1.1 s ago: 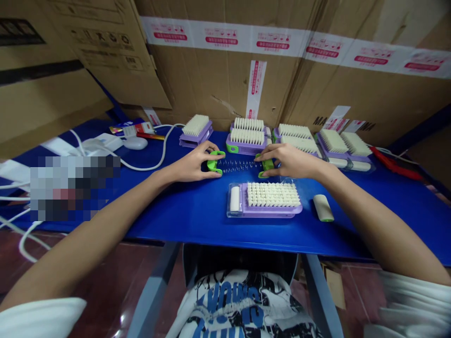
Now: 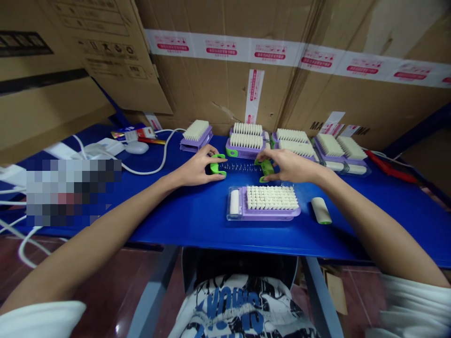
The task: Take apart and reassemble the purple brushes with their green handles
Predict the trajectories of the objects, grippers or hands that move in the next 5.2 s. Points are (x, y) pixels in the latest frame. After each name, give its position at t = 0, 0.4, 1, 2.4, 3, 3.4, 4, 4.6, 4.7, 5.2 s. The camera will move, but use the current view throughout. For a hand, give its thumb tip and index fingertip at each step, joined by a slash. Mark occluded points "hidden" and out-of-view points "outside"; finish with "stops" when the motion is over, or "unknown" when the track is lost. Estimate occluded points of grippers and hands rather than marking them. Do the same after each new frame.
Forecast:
green handle with springs: (218, 165) (215, 164) (217, 164) (216, 171) (220, 170) (226, 166) (230, 160) stops
purple brush: (270, 202) (270, 202) (270, 202) (270, 202) (270, 202) (270, 202) (264, 203) (276, 205) (280, 203) (268, 171)
clear plastic cover: (233, 204) (233, 204) (233, 204) (233, 204) (233, 204) (233, 204) (235, 205) (238, 206) (243, 202) (253, 123)
white roller with green ends: (235, 202) (235, 202) (235, 202) (235, 202) (235, 202) (235, 202) (237, 203) (241, 204) (246, 201) (252, 130)
left hand: (225, 177)/(227, 162) (222, 175)/(225, 158) (224, 175)/(230, 168) (226, 181)/(235, 165) (229, 182)/(238, 171) (233, 180)/(239, 167) (250, 232)/(261, 185) (247, 220)/(260, 196) (245, 210)/(266, 193) (271, 185)/(271, 162)
right hand: (262, 180)/(256, 164) (263, 179)/(257, 173) (260, 180)/(255, 179) (261, 180)/(255, 182) (258, 181)/(253, 184) (263, 181)/(256, 169) (263, 229)/(253, 177) (268, 225)/(262, 186) (275, 218)/(263, 182) (290, 171)/(279, 136)

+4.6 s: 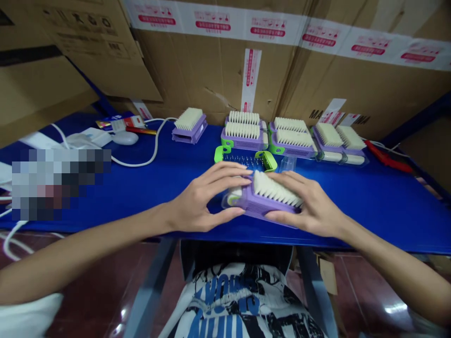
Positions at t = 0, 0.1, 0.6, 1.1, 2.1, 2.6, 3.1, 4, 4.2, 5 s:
purple brush: (271, 196) (275, 194) (265, 160) (248, 165) (242, 192) (232, 186) (212, 173) (220, 197) (238, 184) (256, 185)
clear plastic cover: (232, 198) (237, 194) (248, 109) (284, 167) (277, 197) (311, 177) (309, 158) (295, 163) stops
white roller with green ends: (235, 196) (240, 193) (248, 117) (280, 167) (274, 196) (261, 185) (248, 172) (260, 196) (274, 169) (263, 166)
left hand: (241, 212)/(254, 188) (239, 202)/(260, 184) (265, 175)/(265, 152) (252, 182)/(253, 143) (243, 205)/(250, 175) (241, 205)/(246, 172) (226, 187)/(233, 160) (236, 200)/(243, 184) (250, 187)/(251, 164) (240, 164)/(258, 161)
right hand: (263, 217)/(257, 177) (269, 209)/(258, 173) (285, 160)/(273, 122) (250, 181)/(266, 158) (253, 213)/(268, 187) (282, 195)/(299, 174) (295, 157)/(307, 157) (281, 173)/(275, 150) (266, 198)/(256, 151) (260, 179)/(251, 156)

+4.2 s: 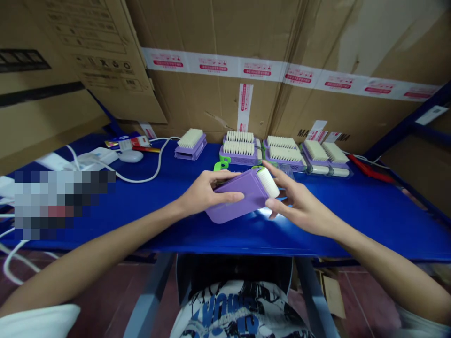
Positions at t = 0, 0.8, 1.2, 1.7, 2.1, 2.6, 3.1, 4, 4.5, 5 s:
purple brush: (236, 196) (252, 198) (248, 199) (256, 193) (217, 138) (203, 115) (208, 134) (211, 143) stops
white roller with green ends: (268, 182) (257, 181) (253, 173) (305, 150) (329, 213) (289, 203) (291, 207) stops
white roller with green ends: (309, 214) (309, 214) (309, 214) (309, 214) (309, 214) (278, 205) stops
purple brush: (240, 137) (240, 137) (240, 137) (240, 137) (240, 137) (240, 137) (240, 137) (240, 137) (238, 137) (241, 127)
left hand: (246, 199)/(248, 178) (238, 179)/(253, 176) (238, 174)/(245, 172) (250, 195)/(251, 172) (221, 137)/(203, 111) (211, 129)/(187, 111) (201, 146)/(200, 141) (201, 160)/(194, 134) (204, 161)/(198, 135) (208, 151)/(201, 131)
right hand: (261, 208)/(252, 167) (255, 191)/(247, 172) (256, 176)/(251, 175) (300, 146)/(290, 119) (319, 224)/(311, 197) (274, 223)/(274, 194) (282, 183)/(280, 178) (287, 182)/(283, 187) (247, 138)/(241, 129) (241, 128)/(238, 117)

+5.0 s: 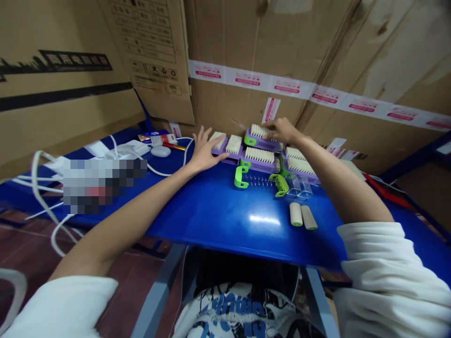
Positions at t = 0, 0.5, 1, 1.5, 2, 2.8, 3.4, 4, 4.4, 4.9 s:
purple brush: (262, 137) (242, 142) (311, 156) (321, 164) (331, 163) (250, 142) (242, 142) (259, 157) (244, 138) (247, 136)
green handle with springs: (250, 141) (237, 146) (216, 154) (245, 202) (237, 201) (237, 195) stops
clear plastic cover: hidden hidden hidden hidden hidden (348, 162) (318, 187) hidden hidden hidden
white roller with green ends: hidden hidden hidden hidden hidden (300, 153) (278, 152) (304, 171) (255, 150) (259, 151)
left hand: (229, 155)/(225, 137) (240, 156)/(236, 123) (230, 154)/(238, 134) (251, 188)/(254, 191) (245, 214)/(247, 207) (246, 162)/(237, 130) (238, 157)/(228, 132) (248, 152)/(252, 151) (245, 146)/(245, 126) (246, 161)/(243, 139)
right hand: (261, 137)/(259, 127) (238, 157)/(234, 123) (303, 175)/(310, 132) (305, 181)/(323, 144) (309, 181)/(331, 143) (320, 180)/(328, 148) (311, 199)/(306, 176) (293, 189)/(299, 140) (253, 152)/(244, 119) (254, 152)/(235, 136)

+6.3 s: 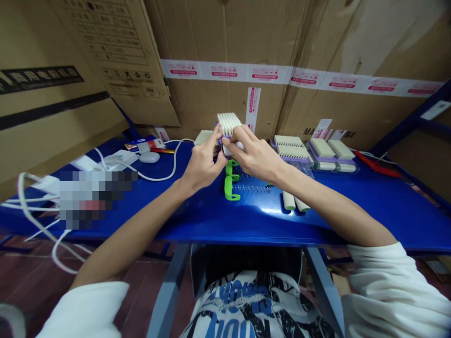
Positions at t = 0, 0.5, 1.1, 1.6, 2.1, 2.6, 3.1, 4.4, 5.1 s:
white roller with green ends: (302, 204) (302, 204) (302, 204) (295, 191) stops
white roller with green ends: (288, 200) (288, 200) (288, 200) (285, 192) stops
purple brush: (229, 128) (223, 127) (219, 130) (225, 132) (238, 136) (254, 119) (251, 138) (247, 137) (246, 136)
white roller with green ends: (233, 146) (241, 127) (312, 200) (310, 197) stops
left hand: (226, 154)/(227, 133) (232, 147)/(217, 126) (224, 144)/(211, 130) (231, 148)/(217, 133) (209, 131)/(227, 130) (212, 150)/(203, 131) (213, 154)/(213, 142) (212, 156)/(212, 151) (213, 156)/(213, 150)
right hand: (229, 149)/(220, 145) (242, 120)/(230, 101) (303, 214)/(294, 183) (287, 202)/(278, 189) (255, 172)/(258, 101) (252, 134)/(248, 102) (244, 142)/(239, 134) (245, 145)/(246, 136) (244, 139)/(247, 133)

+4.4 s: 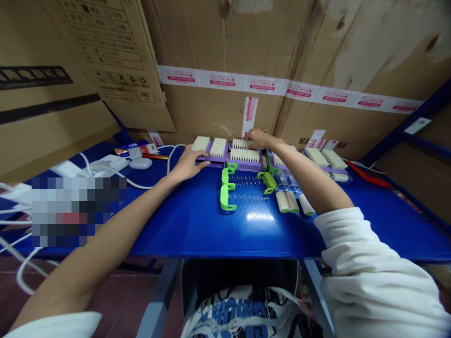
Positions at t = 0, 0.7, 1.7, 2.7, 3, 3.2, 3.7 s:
purple brush: (245, 158) (245, 158) (224, 144) (355, 182) (348, 196) (353, 197) (353, 197)
green handle with springs: (232, 166) (232, 166) (210, 157) (217, 150) (239, 166) (251, 178) (284, 180)
left hand: (208, 163)/(208, 157) (209, 162)/(209, 157) (225, 161)/(212, 122) (221, 162)/(213, 140) (235, 179)/(232, 156) (245, 196)/(240, 165) (216, 154)/(216, 138)
right hand: (242, 152)/(243, 143) (241, 146)/(244, 141) (224, 145)/(217, 128) (343, 190)/(351, 161) (332, 195)/(342, 167) (279, 212)/(281, 163) (279, 195)/(266, 170)

